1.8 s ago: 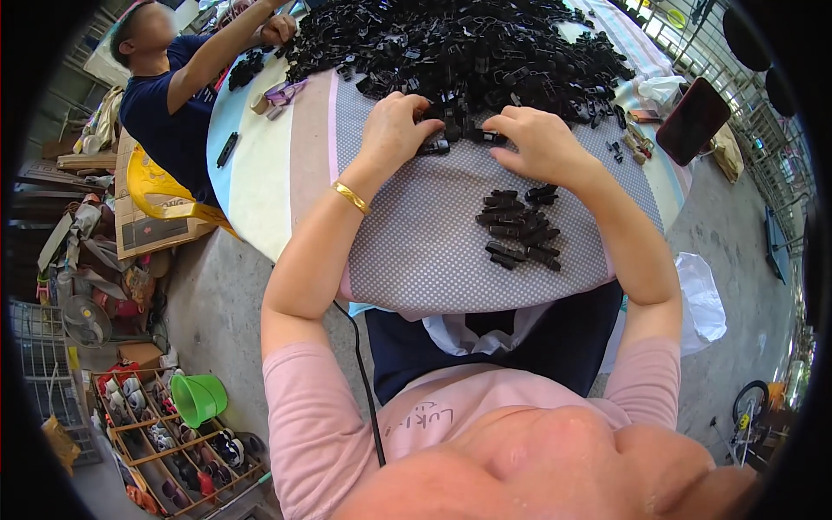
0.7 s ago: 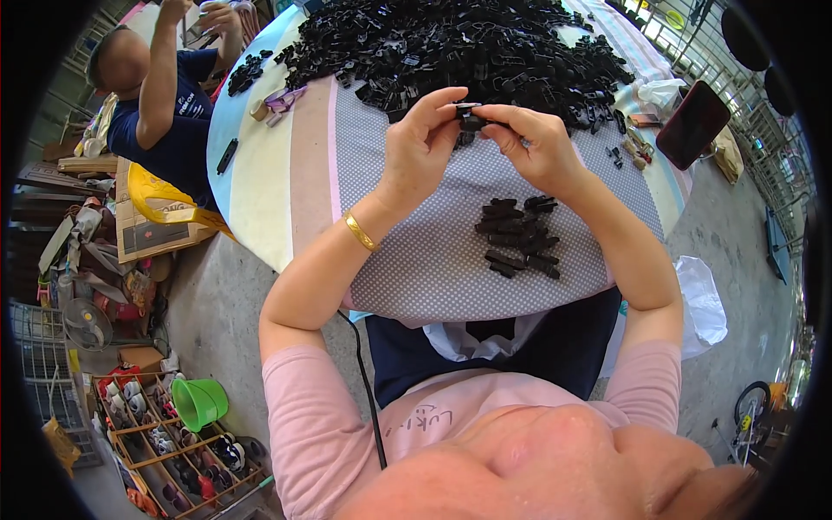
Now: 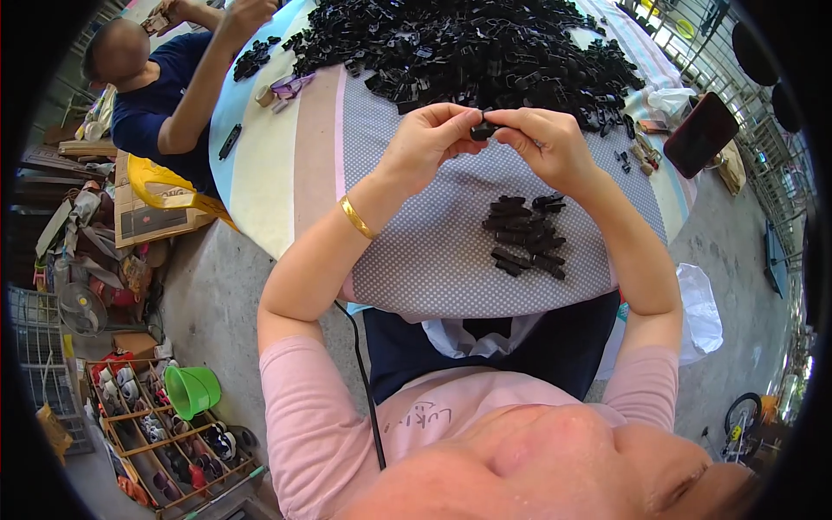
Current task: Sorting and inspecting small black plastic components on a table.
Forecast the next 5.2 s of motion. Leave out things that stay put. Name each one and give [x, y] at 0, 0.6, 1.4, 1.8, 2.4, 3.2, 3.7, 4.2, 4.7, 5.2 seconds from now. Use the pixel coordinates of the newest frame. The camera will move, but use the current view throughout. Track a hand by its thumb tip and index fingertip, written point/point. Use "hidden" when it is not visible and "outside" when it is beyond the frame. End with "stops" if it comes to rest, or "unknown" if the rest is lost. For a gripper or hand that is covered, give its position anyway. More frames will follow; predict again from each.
black plastic clip: [482, 129] [503, 125] hidden hidden hidden hidden hidden hidden hidden hidden
black plastic clip: hidden hidden hidden [468, 126] [472, 108] [491, 116] [493, 120] [522, 211] hidden hidden
black plastic clip: hidden hidden hidden hidden hidden hidden hidden hidden [504, 124] [485, 116]
left hand: [468, 113]/[477, 115] [483, 133]/[484, 111] [489, 154]/[487, 142] [480, 138]/[466, 109] [463, 118]/[471, 94] [480, 127]/[483, 106] [484, 134]/[484, 99] [505, 205]/[514, 190] [477, 127]/[484, 117] [466, 114]/[478, 104]
right hand: [497, 135]/[490, 115] [496, 142]/[493, 102] [523, 122]/[532, 109] [522, 128]/[516, 103] [507, 118]/[520, 108] [500, 115]/[503, 111] [498, 135]/[493, 110] [542, 113]/[549, 105] [521, 129]/[518, 116] [499, 129]/[487, 115]

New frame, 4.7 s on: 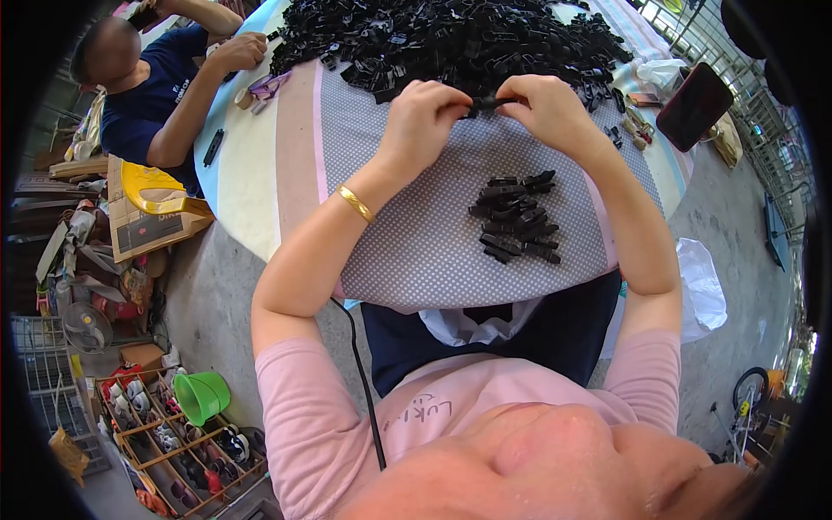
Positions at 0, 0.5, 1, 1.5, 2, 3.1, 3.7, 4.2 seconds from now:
black plastic clip: [484, 104] [462, 98] [463, 100] [476, 113] [475, 171] [475, 171] [475, 171] hidden
black plastic clip: hidden hidden hidden hidden [476, 126] [452, 107] [466, 98] [488, 172]
left hand: [456, 110]/[463, 99] [442, 97]/[454, 86] [453, 112]/[454, 78] [464, 124]/[467, 100] [428, 97]/[422, 90] [450, 118]/[454, 90] [461, 113]/[458, 70] [482, 155]/[482, 150]
right hand: [503, 108]/[499, 95] [477, 110]/[464, 96] [471, 116]/[469, 88] [489, 89]/[476, 83] [472, 135]/[471, 114] [470, 108]/[460, 101] [479, 113]/[469, 87] [524, 112]/[505, 100]

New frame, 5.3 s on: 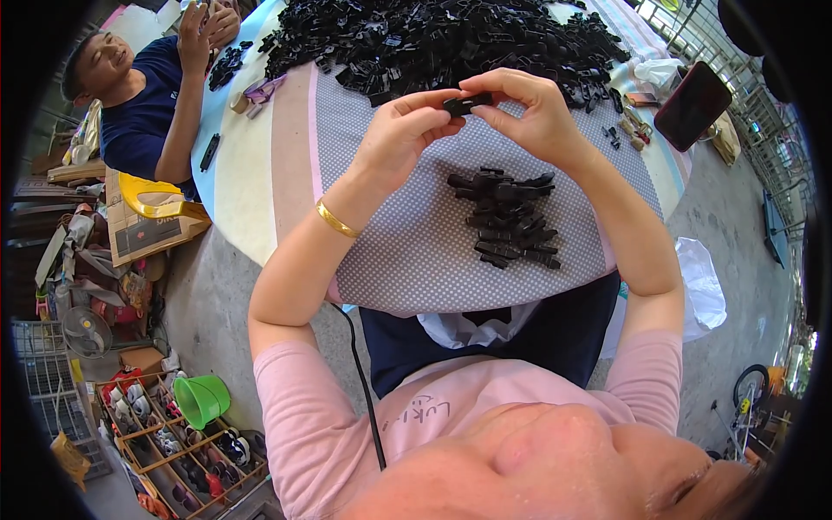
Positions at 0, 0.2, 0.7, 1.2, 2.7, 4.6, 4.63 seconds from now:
black plastic clip: [467, 104] [467, 105] [463, 103] [496, 178] hidden hidden hidden
left hand: [449, 112]/[457, 93] [450, 112]/[455, 91] [458, 117]/[452, 78] [487, 164]/[492, 159] [440, 84]/[453, 90] [481, 115]/[485, 104] [478, 108]/[481, 99]
right hand: [479, 110]/[462, 85] [474, 116]/[460, 88] [474, 120]/[466, 92] [513, 82]/[510, 61] [477, 109]/[468, 92] [518, 103]/[510, 87] [514, 97]/[505, 80]

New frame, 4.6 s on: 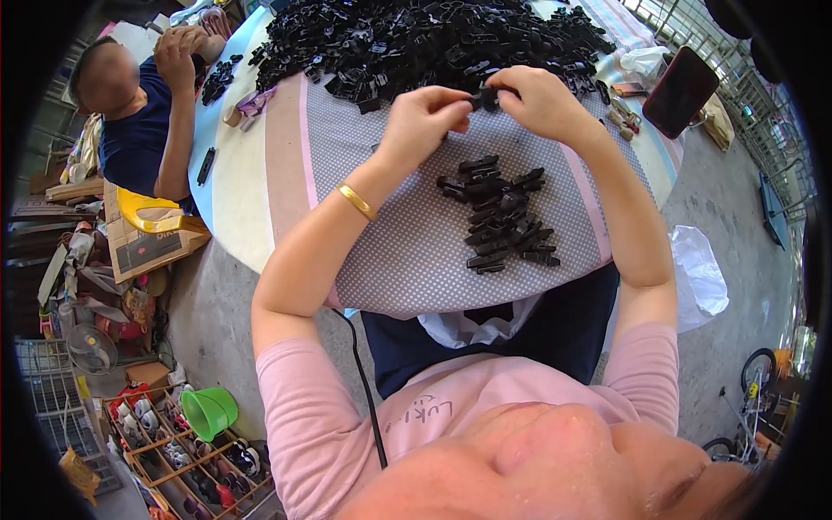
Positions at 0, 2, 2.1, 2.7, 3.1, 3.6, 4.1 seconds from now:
black plastic clip: hidden [497, 102] [494, 105] [486, 110] [457, 102] [446, 119] [452, 108]
left hand: [464, 109]/[467, 100] [486, 164]/[499, 152] [479, 145]/[490, 131] [440, 140]/[448, 113] [447, 123]/[451, 94] [448, 121]/[446, 98] [443, 116]/[451, 84]
right hand: [499, 96]/[489, 79] [506, 99]/[494, 93] [504, 102]/[493, 96] [497, 114]/[486, 103] [478, 106]/[467, 93] [458, 124]/[447, 109] [463, 113]/[459, 97]

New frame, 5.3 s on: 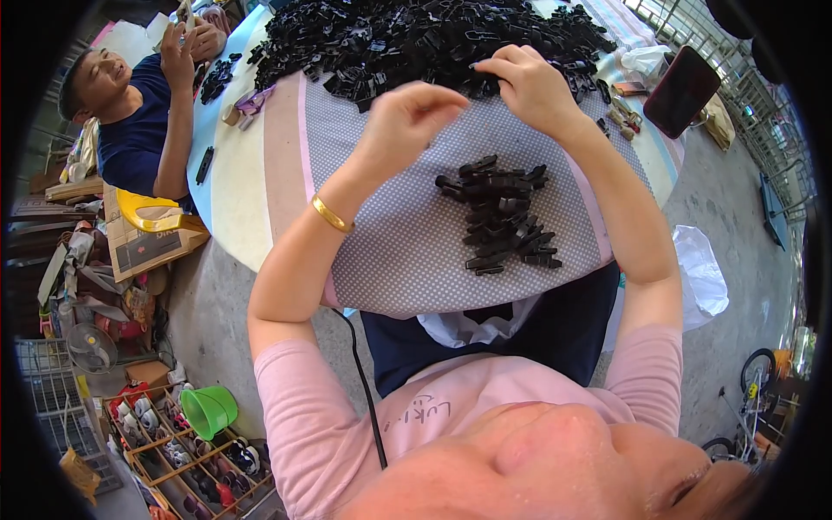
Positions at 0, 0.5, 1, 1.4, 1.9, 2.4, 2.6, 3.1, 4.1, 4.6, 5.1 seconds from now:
black plastic clip: hidden [483, 89] [447, 104] [460, 90] [486, 142] [516, 146] stops
black plastic clip: hidden hidden hidden hidden hidden [465, 110] [468, 114] [455, 89] [462, 103] hidden hidden
left hand: [452, 123]/[459, 109] [434, 100]/[430, 92] [428, 86]/[438, 92] [444, 100]/[445, 89] [476, 153]/[482, 135] [452, 117]/[460, 98] [452, 117]/[454, 102] [442, 97]/[443, 88] [459, 115]/[457, 98] [481, 168]/[495, 149] [445, 100]/[450, 92]
right hand: [504, 77]/[485, 66] [489, 85]/[490, 74] [462, 104]/[456, 89] [461, 102]/[453, 72] [498, 62]/[492, 56] [479, 112]/[470, 95] [517, 91]/[495, 82] [480, 93]/[463, 78] [471, 115]/[460, 88] [523, 88]/[505, 74] [493, 83]/[481, 67]

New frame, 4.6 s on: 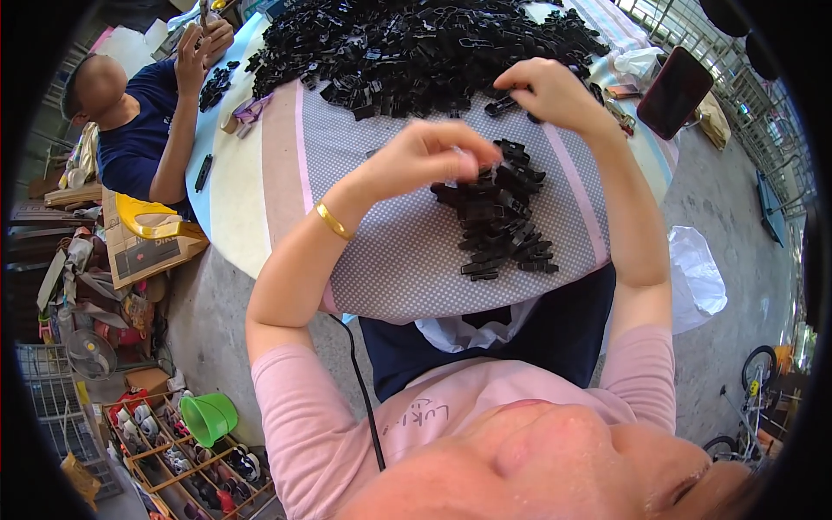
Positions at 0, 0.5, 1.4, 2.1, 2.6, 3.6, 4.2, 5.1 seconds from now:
black plastic clip: hidden [474, 86] [445, 107] [455, 102] [472, 124] hidden hidden hidden
black plastic clip: hidden hidden hidden hidden hidden [456, 99] [445, 104] [496, 181]
left hand: [475, 174]/[489, 155] [440, 107]/[445, 99] [443, 124]/[444, 91] [439, 113]/[442, 66] [460, 144]/[467, 103] [408, 82]/[416, 84] [439, 110]/[443, 88] [478, 185]/[494, 157]
right hand: [517, 93]/[499, 80] [487, 90]/[475, 73] [459, 108]/[447, 108] [457, 126]/[447, 85] [494, 78]/[473, 72] [474, 99]/[460, 87] [462, 103]/[454, 92] [518, 84]/[528, 88]

